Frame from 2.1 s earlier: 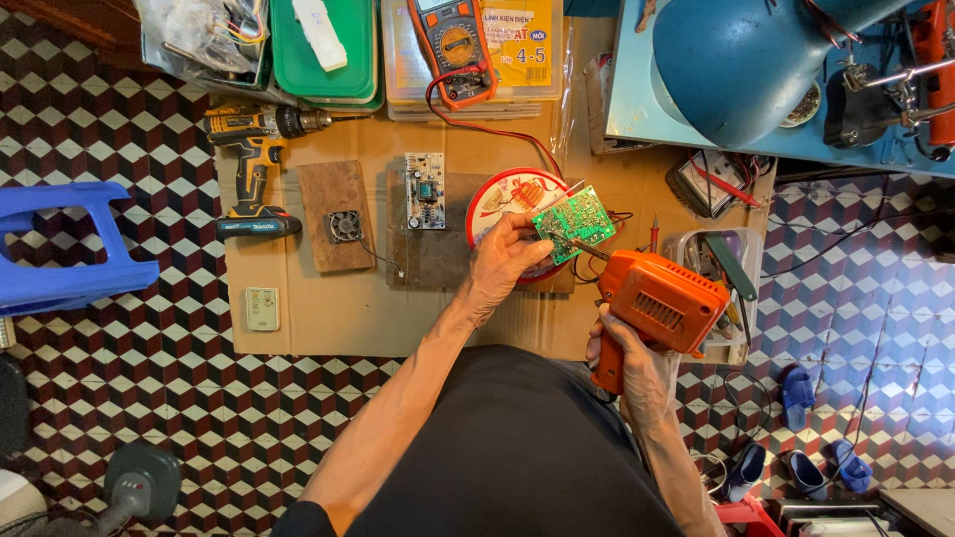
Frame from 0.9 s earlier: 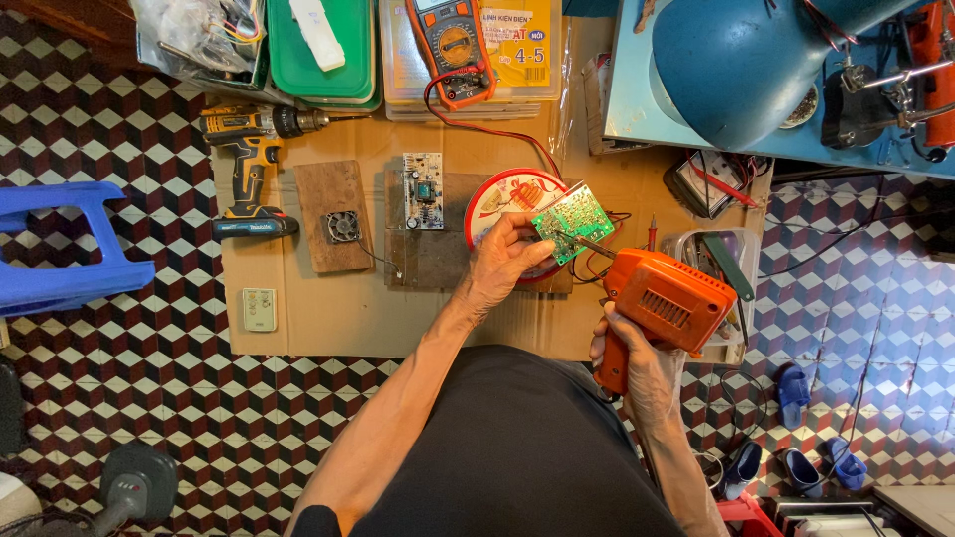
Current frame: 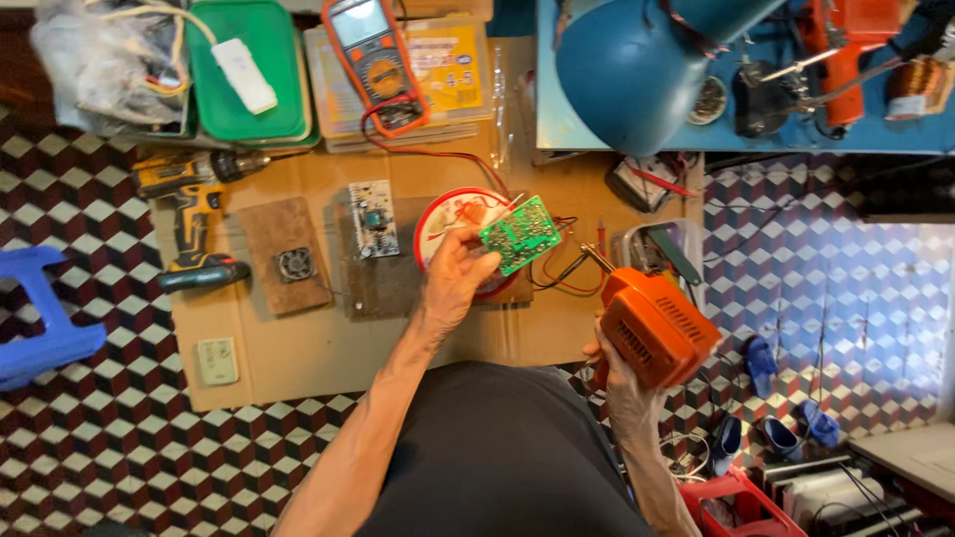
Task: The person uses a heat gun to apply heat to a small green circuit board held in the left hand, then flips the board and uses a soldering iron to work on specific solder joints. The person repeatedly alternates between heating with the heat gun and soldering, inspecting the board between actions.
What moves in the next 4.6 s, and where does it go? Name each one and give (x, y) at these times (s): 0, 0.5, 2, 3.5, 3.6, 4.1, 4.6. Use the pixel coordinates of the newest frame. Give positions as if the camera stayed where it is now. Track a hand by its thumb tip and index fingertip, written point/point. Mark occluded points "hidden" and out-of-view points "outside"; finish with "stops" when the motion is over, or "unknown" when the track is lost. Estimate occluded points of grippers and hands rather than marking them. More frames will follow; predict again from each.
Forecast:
small green circuit board: (519, 234) (562, 239) (607, 206) (597, 208) (597, 208) (595, 202) (583, 202)
orange soldering gun: (654, 325) (676, 303) (678, 259) stops
left hand: (494, 257)/(487, 231) (519, 264)/(528, 242) (591, 224)/(593, 189) (573, 242)/(559, 207) (574, 242)/(560, 206) (569, 236)/(551, 195) (560, 221)/(554, 188)
right hand: (604, 337)/(634, 317) (668, 328)/(705, 326) (630, 188)/(598, 176) (591, 220)/(608, 163) (590, 219)/(607, 163) (595, 219)/(617, 161) (581, 233)/(592, 179)

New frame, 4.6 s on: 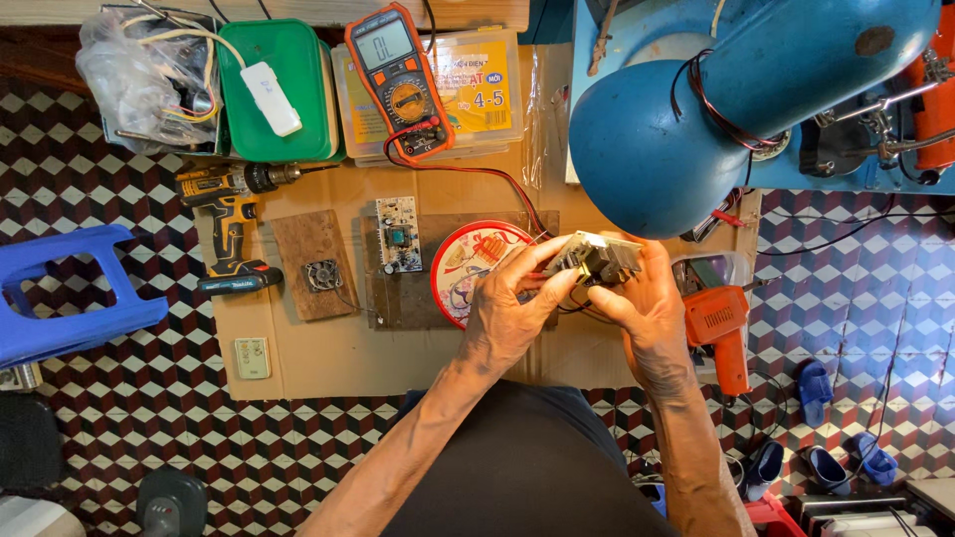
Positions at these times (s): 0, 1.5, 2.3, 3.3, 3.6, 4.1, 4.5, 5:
small green circuit board: (600, 258) (587, 270) (569, 280) (553, 275) stops
left hand: (571, 280)/(568, 240) (572, 289)/(579, 250) (553, 269)/(563, 239) (553, 281)/(546, 240) (553, 282)/(546, 241) (556, 281)/(549, 241) (556, 281)/(549, 242) (549, 277)/(547, 239)
right hand: (594, 292)/(616, 229) (592, 282)/(599, 261) (593, 265)/(581, 257) (567, 250)/(554, 241) (568, 249)/(554, 242) (569, 250)/(557, 242) stops

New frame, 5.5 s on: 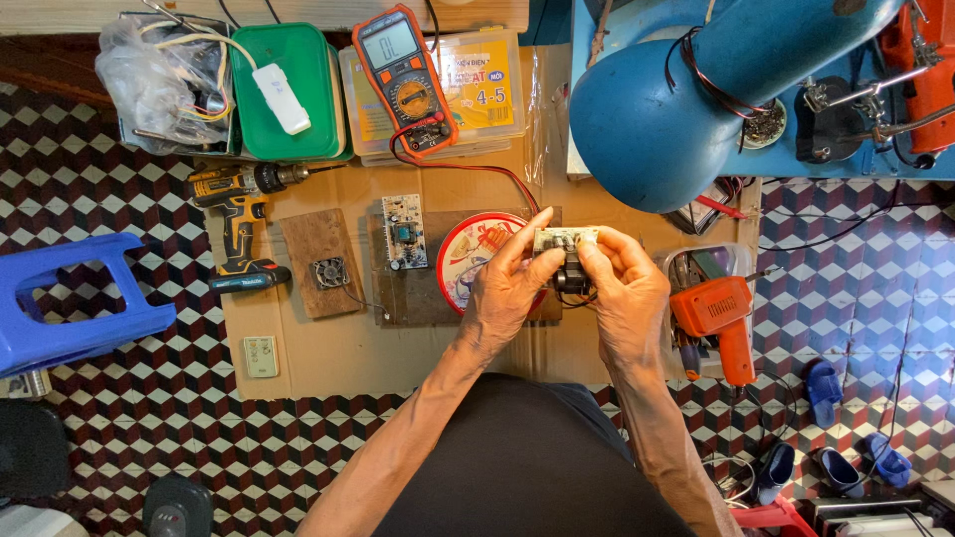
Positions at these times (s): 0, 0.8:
left hand: (552, 257)/(549, 213) (556, 267)/(554, 234)

